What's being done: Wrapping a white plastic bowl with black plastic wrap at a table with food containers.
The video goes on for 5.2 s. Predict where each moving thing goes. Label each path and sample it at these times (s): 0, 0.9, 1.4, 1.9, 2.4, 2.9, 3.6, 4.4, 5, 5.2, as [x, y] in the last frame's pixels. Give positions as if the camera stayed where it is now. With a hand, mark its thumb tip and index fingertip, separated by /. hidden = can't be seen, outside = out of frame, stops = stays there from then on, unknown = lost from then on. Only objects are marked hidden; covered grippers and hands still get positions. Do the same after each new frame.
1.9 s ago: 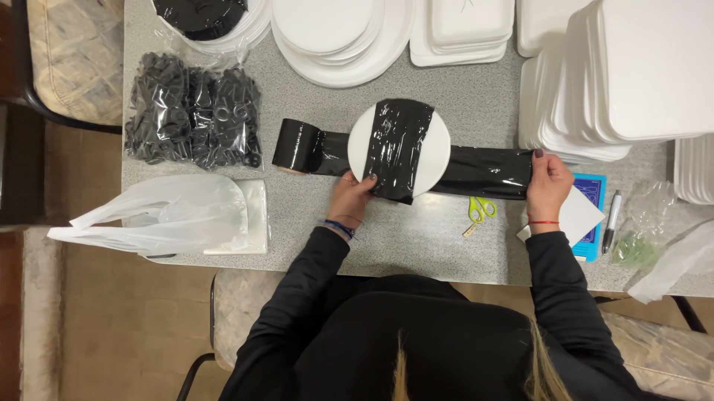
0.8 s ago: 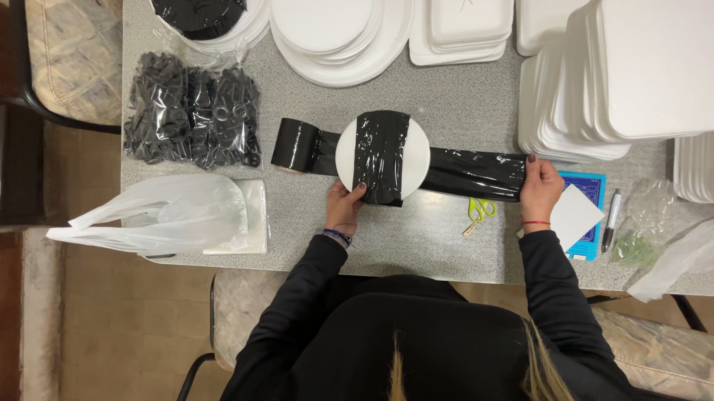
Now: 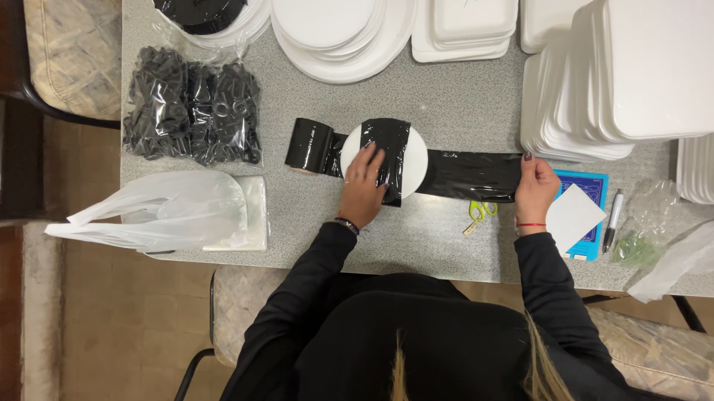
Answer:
left hand: [385, 185]/[375, 150] [393, 186]/[393, 155] [392, 187]/[365, 144] [387, 190]/[359, 145] [373, 168]/[348, 147] [371, 173]/[355, 155] [353, 171]/[345, 163] [373, 177]/[373, 168] [385, 168]/[386, 150] [387, 170]/[383, 149]
right hand: [527, 154]/[521, 169] [414, 122]/[413, 136] [378, 130]/[379, 142] [370, 134]/[371, 141] [367, 127]/[365, 138] [364, 128]/[363, 136] [367, 137]/[370, 145] [366, 142]/[360, 143] [427, 139]/[421, 131] [417, 172]/[415, 147]

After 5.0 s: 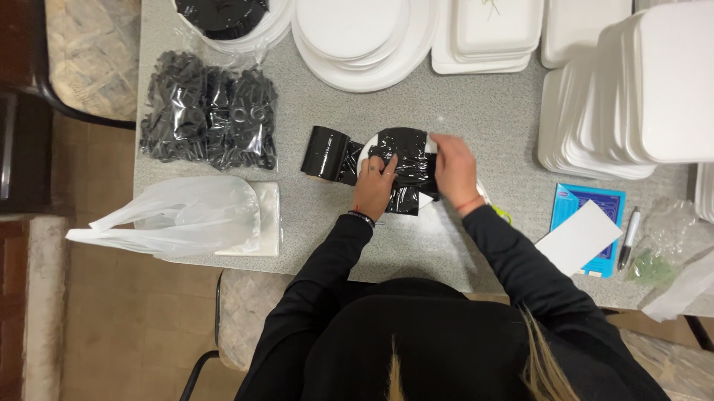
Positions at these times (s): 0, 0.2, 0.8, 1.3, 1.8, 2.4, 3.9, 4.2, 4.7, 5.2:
roll of black plastic wrap: [325, 153] [325, 153] [325, 153] [325, 153] [318, 151] [324, 150] [403, 164] [405, 167] [418, 161] [460, 166]
left hand: [396, 175]/[397, 157] [397, 177]/[395, 156] [405, 189]/[391, 148] [383, 171]/[355, 139] [333, 162]/[288, 140] [325, 153]/[321, 149] [410, 173]/[389, 157] [381, 177]/[372, 149] [382, 180]/[382, 154] [399, 188]/[382, 156]
right hand: [440, 147]/[433, 139] [428, 180]/[427, 155] [410, 202]/[414, 168] [415, 181]/[435, 149] [385, 198]/[381, 170] [384, 198]/[381, 169] [403, 210]/[415, 140] [408, 206]/[418, 140] [419, 200]/[422, 139] [469, 204]/[442, 169]

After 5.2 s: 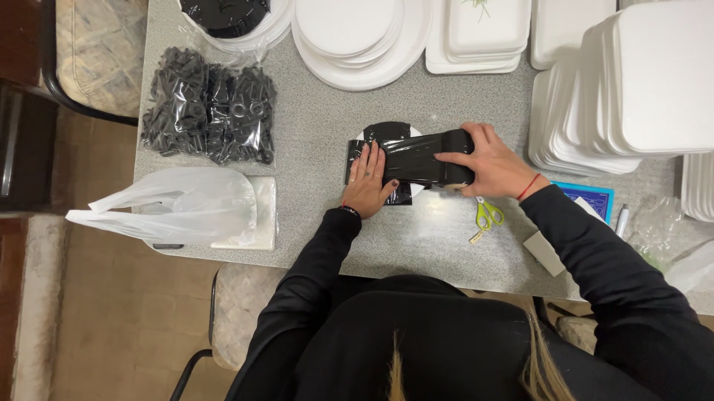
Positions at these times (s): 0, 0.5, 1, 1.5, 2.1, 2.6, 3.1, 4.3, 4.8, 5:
round white foam plate: [388, 163] [388, 162] [391, 161] [393, 161] [370, 162] [361, 165] [361, 168] [360, 162] stops
roll of black plastic wrap: [455, 157] [459, 161] [468, 160] [461, 161] [474, 158] [479, 159] [481, 162] [477, 162] stops
yellow-green handled scissors: [484, 208] [484, 208] [484, 208] [484, 208] [484, 208] [484, 208] [484, 208] [480, 226] [460, 227] [451, 211]
left hand: [395, 181]/[380, 150] [399, 187]/[382, 151] [411, 176]/[398, 148] [445, 200]/[435, 149] [404, 181]/[413, 150] [394, 187]/[402, 150] [410, 185]/[403, 149] [470, 151]/[489, 145] [465, 149]/[487, 144] [465, 147]/[487, 142]
right hand: [462, 192]/[436, 156] [468, 193]/[444, 161] [475, 201]/[455, 143] [465, 201]/[480, 135] [472, 190]/[473, 141] [479, 187]/[469, 146] [476, 195]/[470, 149] [490, 241]/[498, 236] [460, 238]/[453, 244] [447, 218]/[447, 231]

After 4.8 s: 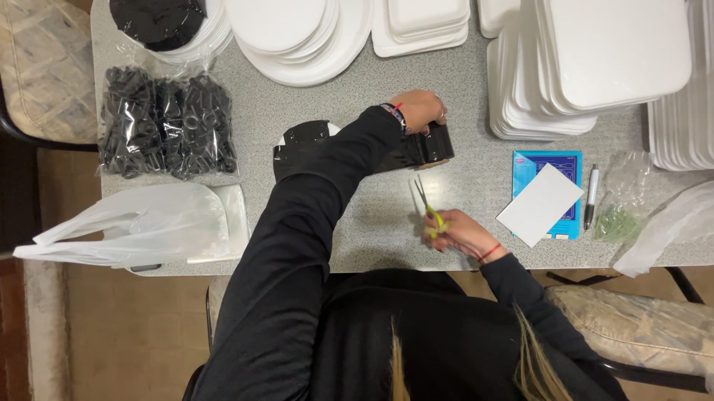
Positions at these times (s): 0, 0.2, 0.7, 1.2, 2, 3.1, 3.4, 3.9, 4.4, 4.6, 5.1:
yellow-green handled scissors: [430, 209] [417, 195] [416, 178] [417, 178] [419, 193] [417, 182] [418, 184] [419, 174] [420, 176] [419, 179] [424, 185]
left hand: [423, 130]/[444, 121] [423, 127]/[444, 119] [422, 129]/[440, 119] [424, 127]/[443, 118] [425, 127]/[445, 118] [427, 127]/[445, 117] [426, 127]/[443, 118] [424, 126]/[419, 95] [401, 150]/[409, 124] [402, 153]/[411, 125] [401, 153]/[411, 116]
right hand: [428, 221]/[423, 228] [411, 202]/[415, 215] [410, 177]/[415, 199] [411, 182]/[419, 203] [411, 197]/[416, 217] [410, 186]/[414, 206] [411, 187]/[416, 209] [414, 179]/[418, 204] [417, 183]/[419, 203] [418, 186]/[420, 206] [422, 190]/[425, 213]

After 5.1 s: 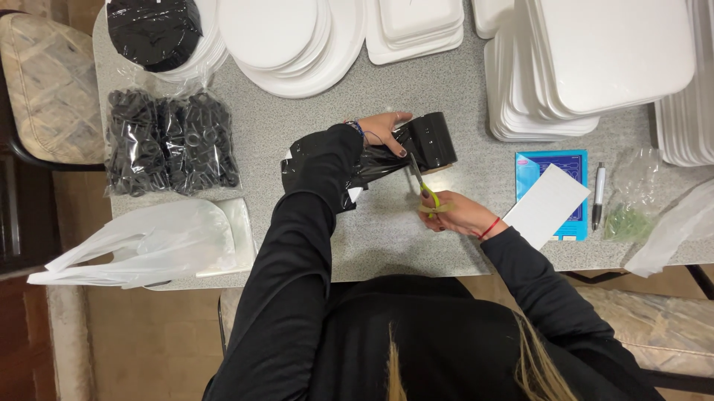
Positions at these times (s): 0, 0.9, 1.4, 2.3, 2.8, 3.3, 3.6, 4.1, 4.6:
roll of black plastic wrap: [433, 140] [433, 140] [433, 140] [433, 140] [433, 140] [433, 140] [433, 140] [433, 140] [412, 149]
yellow-green handled scissors: [424, 187] [422, 184] [422, 186] [420, 178] [418, 175] [416, 174] [416, 177] [452, 175] [430, 141]
left hand: [401, 155]/[409, 116] [400, 157]/[412, 126] [400, 156]/[413, 126] [400, 156]/[406, 121] [399, 157]/[406, 122] [398, 158]/[406, 123] [396, 155]/[403, 123] [396, 156]/[390, 117] [366, 185]/[360, 154]
right hand: [422, 193]/[426, 215] [419, 190]/[427, 212] [421, 191]/[428, 216] [415, 182]/[424, 205] [413, 180]/[424, 200] [411, 180]/[424, 198] [414, 180]/[422, 205] [435, 192]/[440, 186] [410, 155]/[445, 140]

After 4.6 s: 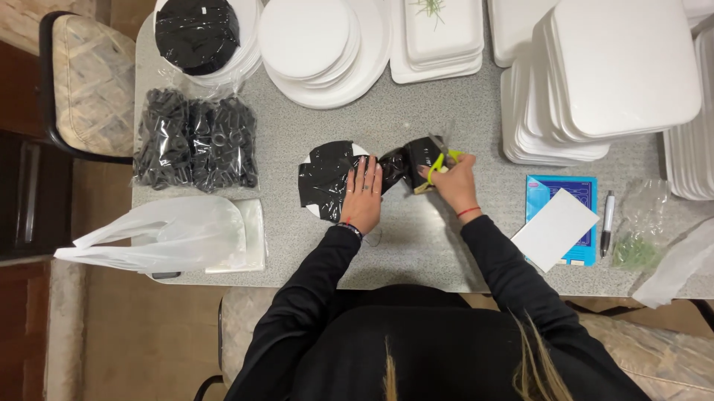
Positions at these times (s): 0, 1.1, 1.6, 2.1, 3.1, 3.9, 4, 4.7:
round white foam plate: [339, 182] [383, 157] stops
roll of black plastic wrap: [425, 163] [456, 164] [454, 166] [445, 163] [480, 184] [500, 178] stops
yellow-green handled scissors: [442, 158] [474, 170] [449, 215] [437, 209] [483, 197] [507, 192] [505, 190] [472, 234]
left hand: [378, 195]/[375, 165] [397, 180]/[404, 186] [399, 182]/[402, 186] [390, 180]/[393, 183] [397, 180]/[409, 181] [423, 173]/[436, 177] [425, 173]/[439, 177] [442, 179]/[445, 183]
right hand: [422, 169]/[456, 158] [459, 177]/[494, 170] [442, 225]/[442, 227] [431, 216]/[445, 204] [467, 202]/[501, 200] [492, 195]/[527, 197] [490, 193]/[525, 195] [468, 241]/[462, 255]

